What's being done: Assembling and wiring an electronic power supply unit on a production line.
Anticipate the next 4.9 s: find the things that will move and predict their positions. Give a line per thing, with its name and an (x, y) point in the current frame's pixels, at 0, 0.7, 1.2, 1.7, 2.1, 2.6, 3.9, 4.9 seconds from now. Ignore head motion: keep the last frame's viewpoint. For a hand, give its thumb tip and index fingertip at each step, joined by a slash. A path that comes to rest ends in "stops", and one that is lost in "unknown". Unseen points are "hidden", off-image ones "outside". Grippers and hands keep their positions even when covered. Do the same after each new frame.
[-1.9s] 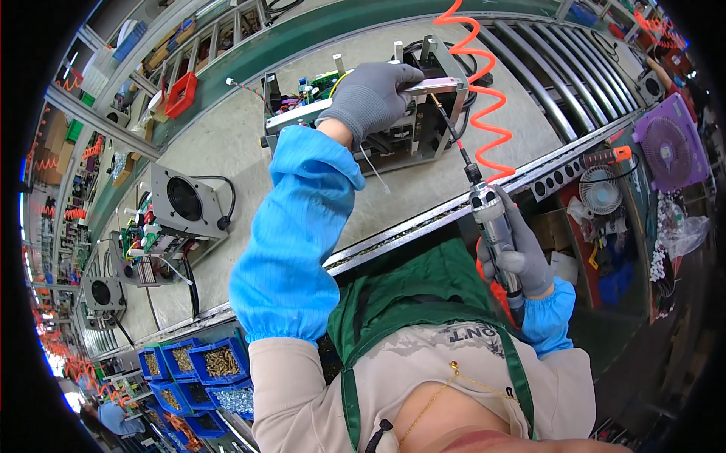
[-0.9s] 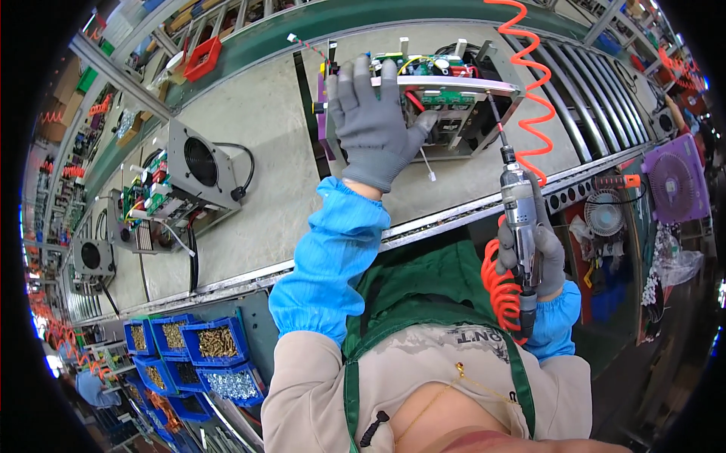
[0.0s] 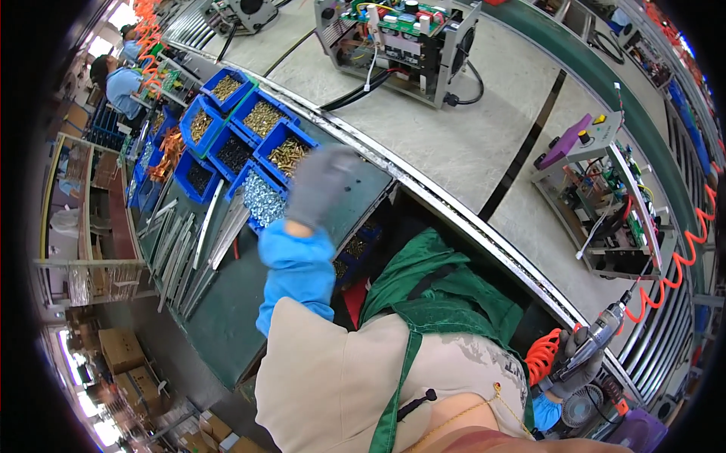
pneumatic screwdriver: (592, 340) (589, 341) (590, 329) (588, 329) (589, 329) (603, 331) (608, 357) (547, 301)
open power supply unit with purple front: (601, 204) (601, 204) (601, 204) (604, 208) (603, 208) (603, 199) (627, 220) (614, 212)
orange coiled air hose: (675, 266) (672, 274) (661, 285) (662, 281) (664, 280) (668, 288) stops
left hand: (345, 175)/(346, 165) (257, 183)/(257, 184) (501, 114)/(506, 107) (643, 227)/(645, 234) (644, 230)/(648, 236) (642, 238)/(652, 240) (592, 217)/(617, 179) (298, 155)/(294, 151)
right hand: (600, 352)/(594, 322) (594, 354)/(592, 325) (591, 354)/(607, 318) (583, 352)/(600, 317) (587, 352)/(599, 317) (606, 360)/(615, 321) (613, 369)/(615, 339) (549, 336)/(561, 280)

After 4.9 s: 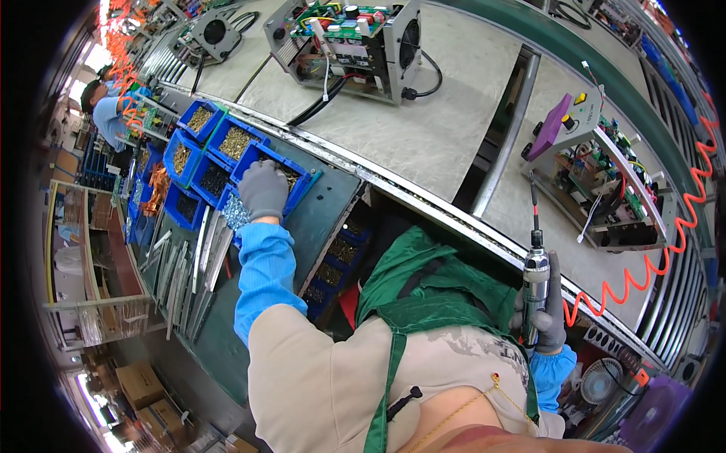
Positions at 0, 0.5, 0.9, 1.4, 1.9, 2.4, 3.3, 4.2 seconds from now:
pneumatic screwdriver: (535, 281) (511, 279) (520, 287) (522, 284) (535, 279) (540, 288) (583, 301) (615, 295)
orange coiled air hose: (669, 249) (662, 254) (656, 267) (660, 264) (666, 251) (670, 247) (662, 257) (654, 226)
left hand: (275, 171)/(272, 167) (485, 188)/(498, 188) (503, 165)/(512, 181) (515, 162)/(514, 178) (380, 171)/(382, 160) (243, 204)/(241, 206) (638, 171)/(638, 165) (635, 172)/(631, 166)
right hand: (539, 317)/(550, 257) (502, 318)/(521, 251) (510, 321)/(530, 263) (506, 318)/(536, 257) (526, 310)/(550, 251) (527, 321)/(555, 260) (574, 323)/(602, 277) (636, 294)/(629, 263)

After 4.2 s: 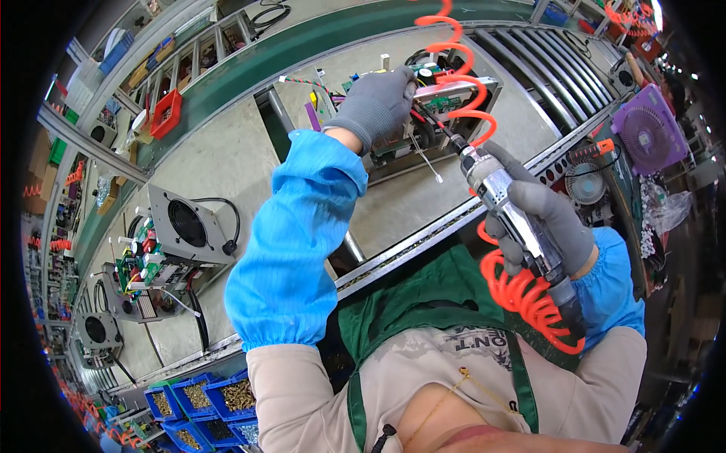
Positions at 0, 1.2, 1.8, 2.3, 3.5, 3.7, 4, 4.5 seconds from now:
pneumatic screwdriver: (505, 204) (485, 207) (468, 220) (462, 223) (534, 250) (533, 216) (516, 203) (522, 194)
open power supply unit with purple front: (403, 119) (398, 120) (382, 127) (388, 124) (397, 122) (399, 124) (409, 120) (405, 115)
orange coiled air hose: (471, 113) (456, 82) (449, 97) (444, 98) (501, 131) (503, 122) (484, 122) (454, 51)
left hand: (413, 86)/(406, 82) (403, 92)/(398, 91) (379, 121)/(386, 101) (383, 116)/(387, 100) (383, 119)/(391, 96) (380, 120)/(387, 95) (340, 87)/(324, 68) (347, 124)/(323, 96)
right hand: (518, 191)/(488, 159) (499, 230)/(478, 176) (480, 246)/(464, 184) (470, 249)/(459, 185) (546, 267)/(525, 233) (538, 223)/(537, 215) (521, 197)/(520, 195) (535, 113)/(540, 95)

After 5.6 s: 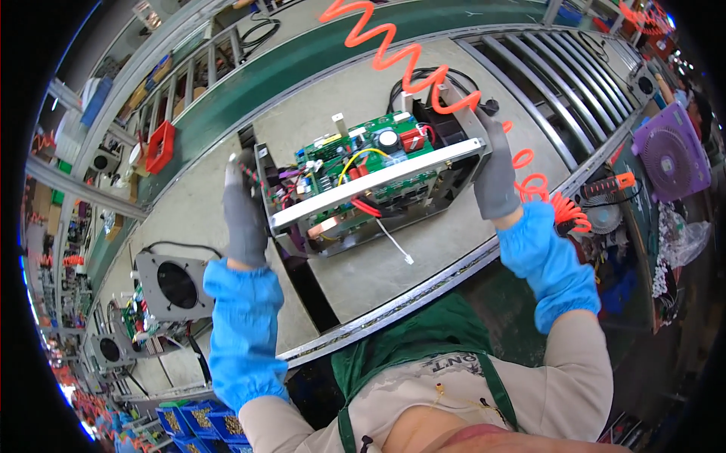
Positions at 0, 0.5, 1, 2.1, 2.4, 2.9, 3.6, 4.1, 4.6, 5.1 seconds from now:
pneumatic screwdriver: (522, 247) (522, 247) (522, 247) (522, 247) (522, 247) (521, 250) (519, 255) (480, 358) (420, 355) (410, 374)
open power supply unit with purple front: (365, 176) (340, 197) (379, 180) (362, 230) (367, 220) (364, 212) (366, 204) stops
orange coiled air hose: (437, 93) (437, 93) (437, 93) (251, 187) (255, 187) (450, 120) (524, 151) (471, 144) (463, 177) (429, 177)
left hand: (231, 168)/(254, 156) (266, 267)/(271, 242) (304, 129)/(298, 109) (271, 248)/(256, 248) (242, 224)/(224, 210) (238, 243)/(223, 205) (307, 310)/(300, 282) (465, 353)/(462, 326) (237, 412)/(225, 408) (241, 415)/(216, 410)
right hand: (477, 123)/(457, 110) (414, 83)/(410, 72) (439, 215)/(431, 160) (438, 271)/(476, 211) (453, 247)/(473, 200) (448, 241)/(459, 209) (540, 249)/(531, 237) (515, 354)/(489, 321) (440, 331)/(419, 322) (441, 358)/(417, 334)

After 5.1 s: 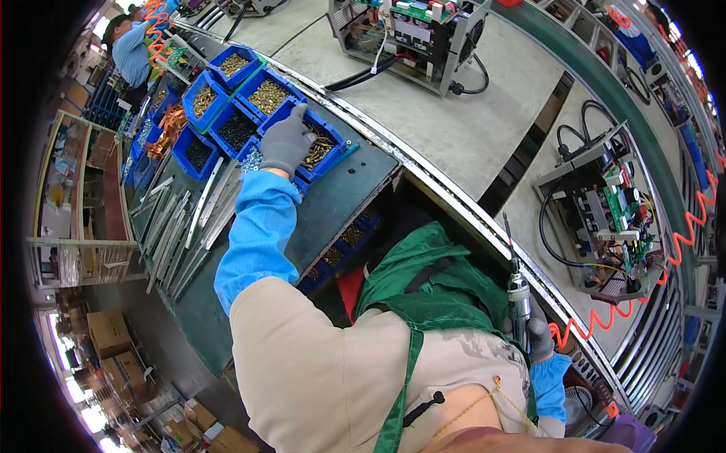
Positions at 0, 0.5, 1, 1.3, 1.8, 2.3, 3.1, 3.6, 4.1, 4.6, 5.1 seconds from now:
pneumatic screwdriver: (520, 306) (523, 290) (521, 293) (516, 297) (507, 295) (500, 291) (499, 289) (492, 291) (497, 289) (573, 330) (547, 395)
silver metal support bar: hidden hidden hidden hidden hidden hidden hidden hidden (225, 200) (391, 36) (624, 213)
orange coiled air hose: (675, 255) (670, 266) (667, 275) (667, 274) (666, 265) (670, 264) (671, 267) (655, 288) (643, 297) (673, 265) (665, 297)
left hand: (311, 139)/(302, 107) (456, 170)/(447, 140) (508, 178)/(505, 163) (506, 185)/(505, 159) (501, 187)/(503, 165) (481, 174)/(486, 165) (487, 179)/(483, 166) (473, 176)/(475, 159) (230, 212)/(225, 205) (376, 91)/(386, 63) (634, 264)/(643, 271)
right hand: (537, 324)/(515, 294) (534, 324)/(523, 265) (509, 329)/(528, 267) (504, 329)/(522, 269) (496, 329)/(515, 270) (496, 325)/(510, 265) (482, 319)/(511, 262) (487, 320)/(503, 256) (498, 310)/(519, 250) (547, 361)/(592, 312) (531, 423)/(576, 392)

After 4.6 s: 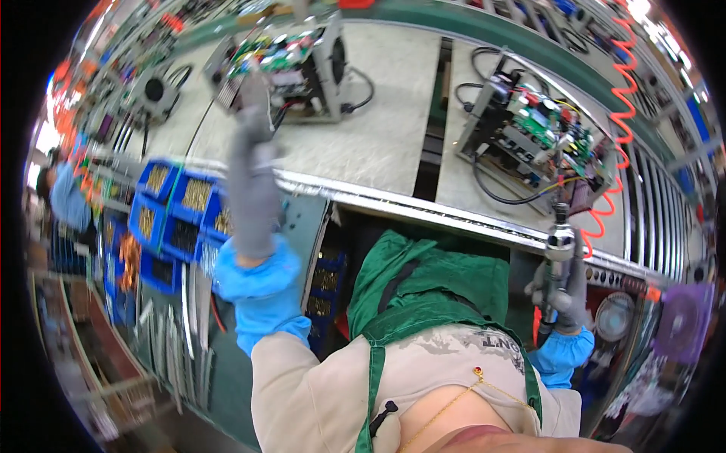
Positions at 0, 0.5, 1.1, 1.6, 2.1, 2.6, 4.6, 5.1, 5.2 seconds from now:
pneumatic screwdriver: (558, 258) (573, 324) (565, 314) (544, 312) (556, 303) (568, 298) (605, 274) (598, 273) (598, 270)
open power supply unit with purple front: (538, 136) (538, 136) (538, 136) (538, 136) (538, 136) (538, 136) (576, 160) (583, 172) (576, 168)
silver metal support bar: (254, 102) (548, 128) (546, 130) (553, 132) (569, 121) (593, 149) (595, 153) (611, 160) (604, 158)
orange coiled air hose: (622, 142) (629, 181) (620, 187) (622, 188) (633, 187) (643, 217) (612, 204) (603, 192) (602, 194)
left hand: (265, 155)/(261, 127) (583, 165)/(596, 166) (563, 158)/(585, 154) (566, 150)/(580, 146) (580, 137)/(596, 135) (594, 160)/(616, 163) (600, 166)/(612, 167) (591, 127)/(600, 100) (568, 134)/(575, 101)
right hand: (549, 300)/(571, 231) (565, 363)/(599, 308) (551, 349)/(583, 293) (528, 345)/(559, 289) (544, 333)/(568, 279) (559, 322)/(578, 279) (625, 273)/(617, 245) (615, 276)/(612, 244) (613, 280)/(611, 243)

